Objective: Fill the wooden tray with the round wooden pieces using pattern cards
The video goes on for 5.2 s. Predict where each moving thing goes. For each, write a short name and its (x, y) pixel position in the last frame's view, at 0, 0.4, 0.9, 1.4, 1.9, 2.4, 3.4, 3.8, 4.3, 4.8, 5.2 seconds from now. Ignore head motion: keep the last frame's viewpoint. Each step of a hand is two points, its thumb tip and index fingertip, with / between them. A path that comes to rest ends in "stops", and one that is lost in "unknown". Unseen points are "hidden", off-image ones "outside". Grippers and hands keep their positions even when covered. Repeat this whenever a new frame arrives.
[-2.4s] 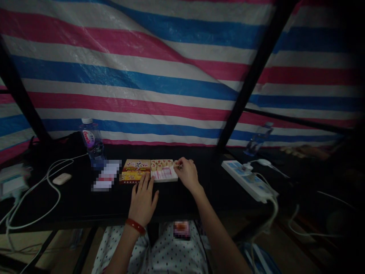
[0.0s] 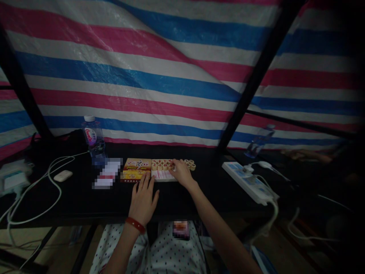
round wooden chess piece: hidden hidden (193, 166) (193, 167) (193, 168) (196, 169) (155, 168) stops
right hand: (172, 169)/(171, 166) (180, 165)/(179, 162) (194, 171)/(196, 161) (193, 171)/(193, 166) (192, 170)/(194, 168) (194, 169)/(196, 168) (156, 172)/(157, 171) (159, 172)/(158, 170) (183, 170)/(180, 163) (189, 172)/(187, 165) (188, 170)/(189, 169)

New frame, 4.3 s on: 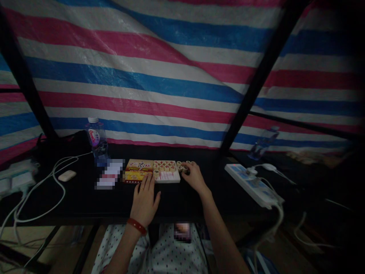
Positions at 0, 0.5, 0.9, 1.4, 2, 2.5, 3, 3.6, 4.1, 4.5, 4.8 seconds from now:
round wooden chess piece: hidden (190, 170) (191, 170) (182, 166) (166, 170) (164, 171) stops
right hand: (185, 172)/(182, 164) (190, 173)/(189, 166) (190, 172)/(191, 170) (179, 165)/(183, 166) (166, 171)/(166, 172) (159, 177)/(158, 181) (176, 171)/(171, 165) (190, 174)/(188, 166) (186, 170)/(182, 166) stops

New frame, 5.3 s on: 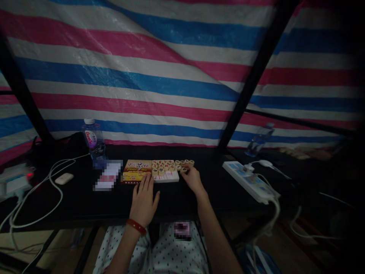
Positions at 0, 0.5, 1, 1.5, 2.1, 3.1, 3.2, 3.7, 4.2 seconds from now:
round wooden chess piece: (183, 169) (172, 169) (168, 172) stops
left hand: (157, 190)/(154, 176) (157, 190)/(154, 176) (157, 190)/(154, 176) (157, 190)/(154, 176) (157, 191)/(154, 176) (170, 184)/(169, 178) (172, 184)/(170, 178) (173, 182)/(168, 176) (170, 182)/(169, 175)
right hand: (183, 172)/(183, 166) (168, 171)/(171, 169) (168, 174)/(168, 170) (174, 169)/(172, 171) (173, 173)/(171, 179) (181, 171)/(178, 165) (180, 171)/(178, 166) stops

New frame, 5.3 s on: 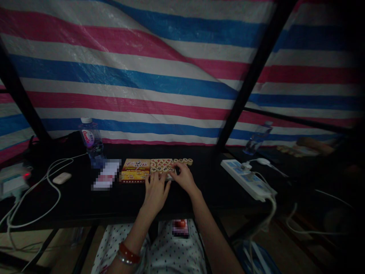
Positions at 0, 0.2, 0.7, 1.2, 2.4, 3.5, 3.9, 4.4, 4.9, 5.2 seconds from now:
round wooden chess piece: (185, 161) (185, 161) (185, 161) (185, 161) (185, 160) (160, 173) stops
left hand: (169, 180)/(167, 172) (168, 180)/(167, 173) (168, 181)/(166, 175) (152, 181)/(152, 168) (153, 183)/(157, 172) (153, 184)/(153, 173) stops
right hand: (171, 171)/(172, 168) (179, 164)/(177, 162) (190, 165)/(188, 157) (187, 164)/(190, 157) (186, 161)/(184, 151) (159, 171)/(164, 171) (160, 173)/(161, 173) (160, 174)/(162, 173) (174, 161)/(173, 156) (179, 167)/(177, 159)

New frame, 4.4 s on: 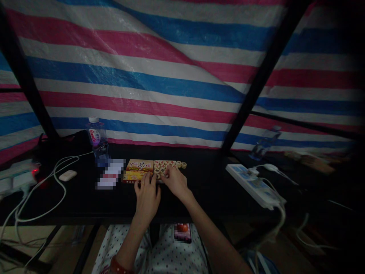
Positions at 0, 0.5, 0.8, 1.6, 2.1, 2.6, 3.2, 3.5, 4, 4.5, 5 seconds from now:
round wooden chess piece: (184, 164) (184, 165) (184, 165) (177, 169) (171, 174) stops
left hand: (156, 186)/(156, 174) (157, 185)/(156, 174) (157, 185)/(156, 174) (157, 185)/(156, 174) (157, 185)/(156, 174) (157, 185)/(156, 174) (157, 185)/(156, 174) (156, 185)/(156, 174) (157, 185)/(156, 174) (157, 186)/(156, 174) (140, 177)/(139, 170)
right hand: (163, 176)/(165, 175) (178, 163)/(177, 158) (182, 169)/(180, 161) (174, 169)/(177, 166) (169, 176)/(170, 171) (171, 176)/(168, 175) (173, 177)/(172, 179) (178, 175)/(176, 176) (177, 176)/(173, 178) (177, 174)/(175, 177) (186, 169)/(183, 157)

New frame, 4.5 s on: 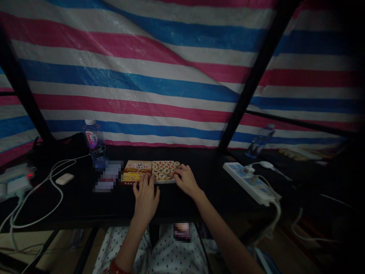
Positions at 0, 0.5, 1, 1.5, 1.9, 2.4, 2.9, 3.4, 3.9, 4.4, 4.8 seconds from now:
round wooden chess piece: (177, 164) (177, 164) (177, 164) (179, 166) (174, 175) stops
left hand: (155, 186)/(154, 175) (138, 178)/(137, 171) (124, 174)/(118, 170) (139, 179)/(137, 167) (143, 184)/(143, 171) (140, 183)/(142, 174) (141, 183)/(139, 171) (135, 178)/(135, 172) (138, 181)/(138, 172) (134, 176)/(136, 171) (137, 179)/(139, 168)
right hand: (175, 174)/(173, 178) (184, 169)/(181, 157) (178, 168)/(177, 158) (179, 168)/(180, 164) (175, 177)/(174, 173) (177, 178)/(174, 178) (180, 173)/(177, 169) (179, 173)/(175, 171) stops

